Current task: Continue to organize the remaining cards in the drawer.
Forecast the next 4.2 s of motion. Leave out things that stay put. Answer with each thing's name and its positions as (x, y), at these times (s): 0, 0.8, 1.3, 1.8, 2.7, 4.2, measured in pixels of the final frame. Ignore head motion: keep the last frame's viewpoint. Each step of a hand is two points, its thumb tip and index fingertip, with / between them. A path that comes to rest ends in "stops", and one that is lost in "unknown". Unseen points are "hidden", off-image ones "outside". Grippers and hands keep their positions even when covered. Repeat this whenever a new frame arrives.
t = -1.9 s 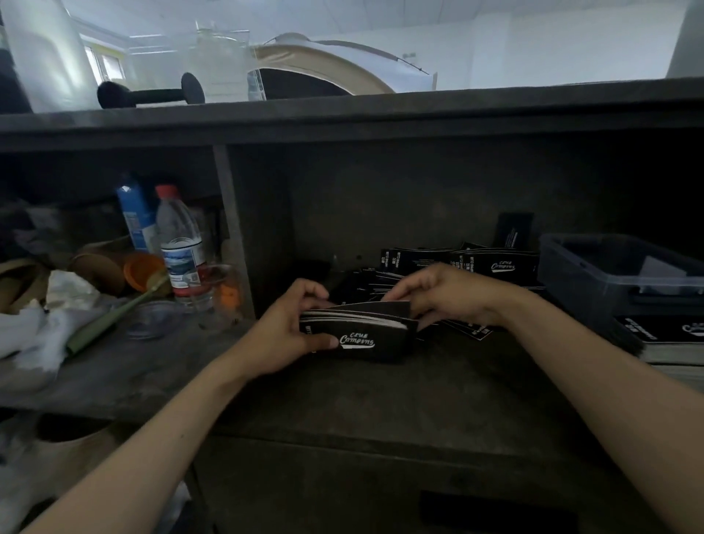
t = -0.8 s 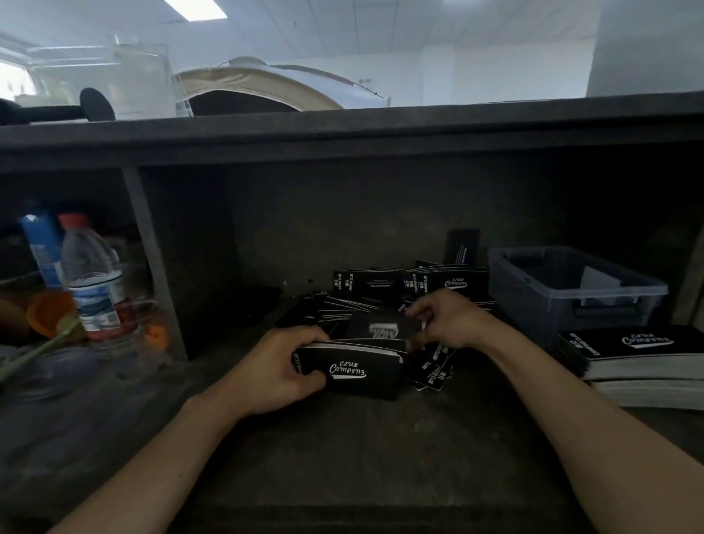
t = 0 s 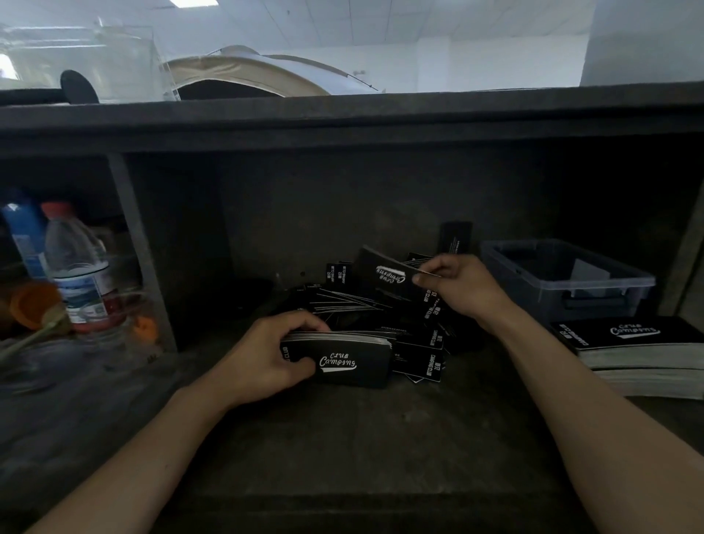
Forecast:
black logo card: (396, 279) (409, 264) (389, 317) hidden hidden hidden
left hand: (313, 361)/(330, 337) (319, 363)/(340, 326) (317, 366)/(329, 329) (317, 364)/(335, 335) (319, 366)/(323, 308) (323, 364)/(333, 339)
right hand: (413, 278)/(416, 275) (411, 286)/(416, 267) (388, 308)/(394, 279) (394, 333)/(396, 312) (387, 301)/(380, 292) (417, 270)/(397, 274)

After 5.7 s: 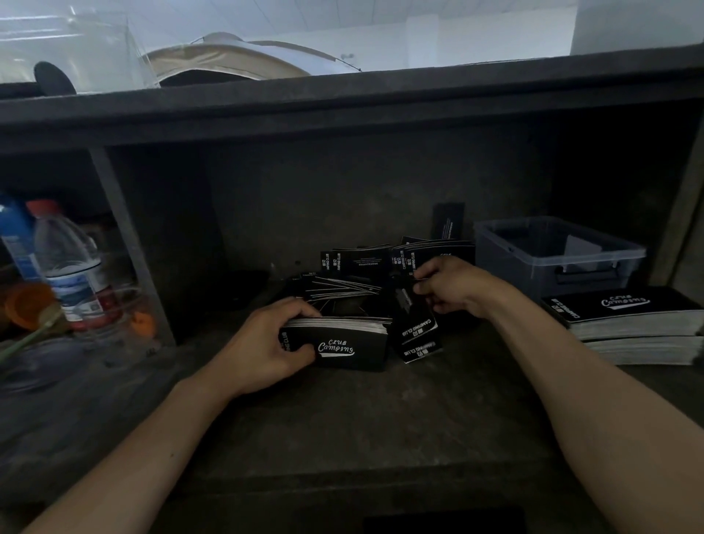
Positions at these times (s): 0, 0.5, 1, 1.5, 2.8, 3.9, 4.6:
black logo card: (410, 305) (383, 294) hidden hidden hidden hidden hidden
left hand: (316, 348)/(326, 325) (317, 349)/(317, 308) (320, 348)/(330, 317) (318, 349)/(332, 325) (323, 353)/(329, 324) (324, 351)/(334, 322) (326, 353)/(335, 310)
right hand: (417, 291)/(412, 281) (384, 279)/(392, 286) (382, 304)/(382, 286) (392, 332)/(384, 295) (389, 325)/(402, 298) (407, 288)/(416, 283) (401, 268)/(412, 279)

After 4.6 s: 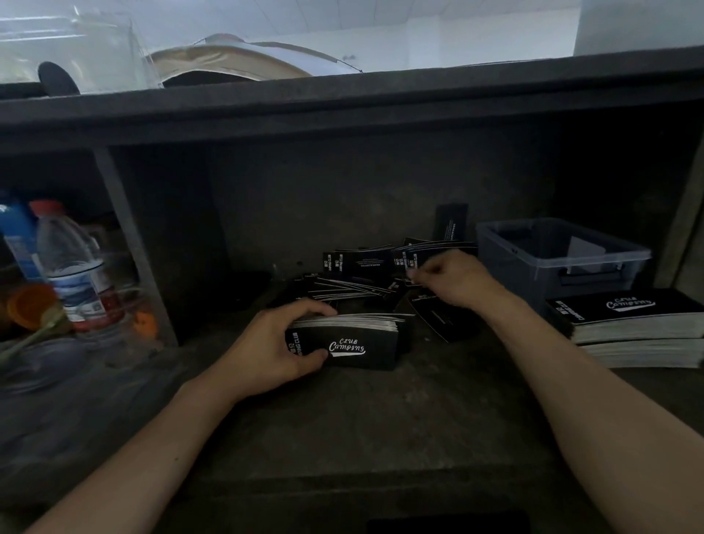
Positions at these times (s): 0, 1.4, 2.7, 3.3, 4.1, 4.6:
thick stack of black cards: (344, 341) (346, 342) (340, 353) (338, 354) (352, 347) (361, 350)
loose heap of black cards: (376, 282) (373, 276) (385, 310) stops
black logo card: hidden hidden (414, 320) (393, 312) (362, 314) hidden
left hand: (329, 355)/(338, 312) (325, 350)/(323, 331) (314, 360)/(317, 343) (320, 360)/(326, 339) (334, 361)/(327, 304) (340, 369)/(353, 319)
right hand: (404, 269)/(415, 280) (378, 306)/(378, 277) (384, 308)/(397, 304) (395, 301)/(396, 291) (370, 305)/(367, 311) (379, 376)/(394, 292)

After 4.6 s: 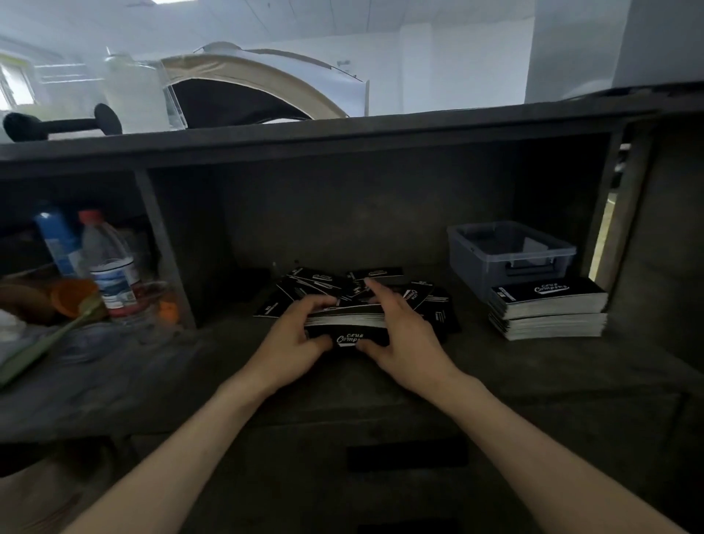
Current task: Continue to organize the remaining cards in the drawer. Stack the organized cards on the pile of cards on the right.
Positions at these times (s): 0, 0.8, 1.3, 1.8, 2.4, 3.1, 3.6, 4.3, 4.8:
thick stack of black cards: (348, 331) (350, 337) (529, 331) (555, 346) (570, 344) stops
thin stack of black cards: hidden hidden hidden hidden hidden (327, 281) (328, 319) (323, 310) (335, 320)
loose heap of black cards: (357, 293) (357, 293) (357, 293) (357, 293) (342, 304) (357, 289) stops
left hand: (328, 338)/(338, 300) (324, 334)/(329, 313) (494, 327)/(482, 317) (511, 320)/(486, 313) (307, 280)/(299, 278) (312, 298)/(296, 256) (308, 326)/(314, 313) (306, 318)/(303, 292) (319, 331)/(325, 299)
right hand: (357, 342)/(368, 279) (370, 339)/(364, 304) (561, 316)/(589, 298) (577, 311)/(600, 287) (338, 284)/(349, 269) (349, 299)/(340, 274) (341, 305)/(349, 283) (347, 265)/(344, 263) (392, 315)/(374, 294)

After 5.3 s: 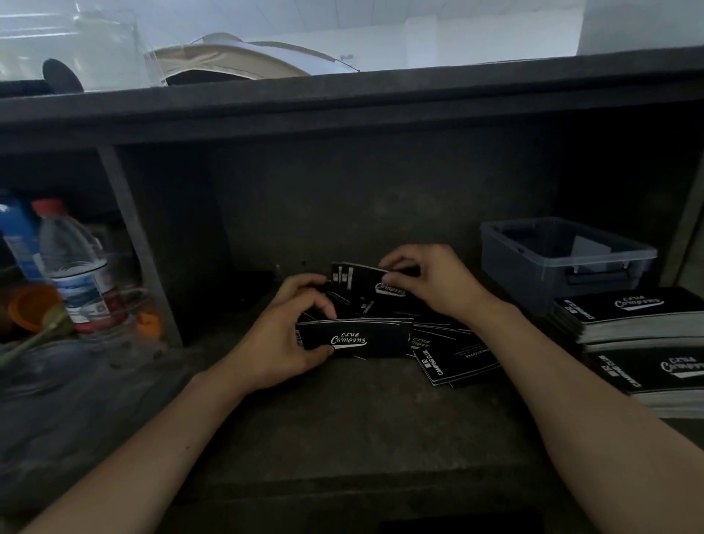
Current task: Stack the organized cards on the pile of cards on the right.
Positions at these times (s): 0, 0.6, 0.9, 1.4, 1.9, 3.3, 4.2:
black logo card: hidden (419, 256) (375, 271) (362, 304) hidden hidden hidden
black logo card: hidden hidden hidden hidden hidden (390, 230) (366, 306)
left hand: (332, 351)/(333, 318) (329, 343)/(339, 326) (320, 342)/(330, 333) (321, 345)/(318, 314) (327, 347)/(338, 324) (325, 349)/(322, 311) (327, 346)/(321, 315)
right hand: (383, 281)/(379, 270) (410, 263)/(407, 252) (397, 283)/(394, 273) (390, 309)/(367, 281) (409, 319)/(402, 305) (425, 245)/(428, 242) (404, 304)/(387, 299)

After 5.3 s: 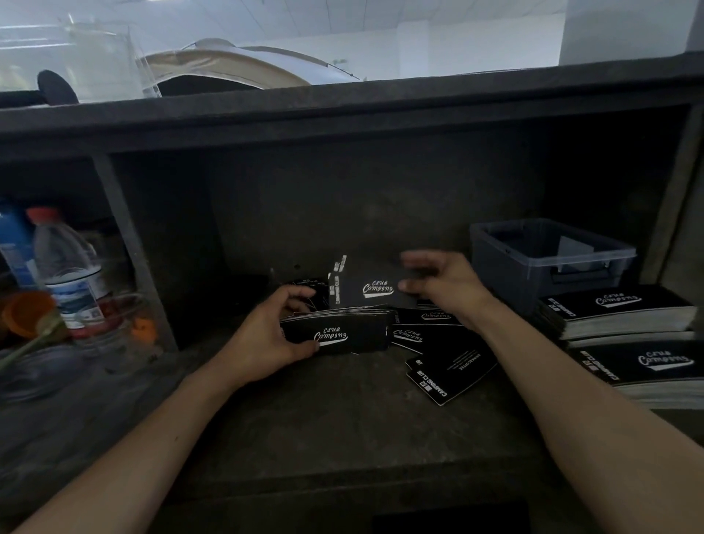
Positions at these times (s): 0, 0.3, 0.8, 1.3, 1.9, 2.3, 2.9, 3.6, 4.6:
thin stack of black cards: (334, 331) (335, 333) (336, 332) (337, 331) (337, 330) (335, 331) (337, 332) (339, 332) (307, 349)
black logo card: (376, 285) (337, 301) hidden hidden hidden hidden hidden hidden hidden
black logo card: hidden hidden hidden hidden hidden (382, 300) (406, 261) (350, 311) hidden
black card with white text: (454, 369) (454, 369) (454, 369) (454, 369) (454, 369) (454, 369) (454, 369) (454, 369) (407, 361)
left hand: (317, 350)/(314, 296) (318, 350)/(303, 269) (316, 347)/(321, 311) (315, 350)/(320, 306) (318, 350)/(321, 312) (317, 351)/(321, 312) (319, 350)/(318, 308) (318, 353)/(319, 288) (279, 366)/(293, 347)
right hand: (400, 287)/(400, 254) (381, 303)/(362, 300) (393, 305)/(389, 300) (391, 305)/(384, 301) (389, 305)/(385, 303) (404, 278)/(400, 283) (443, 214)/(429, 234) (384, 293)/(371, 307) (425, 362)/(410, 336)

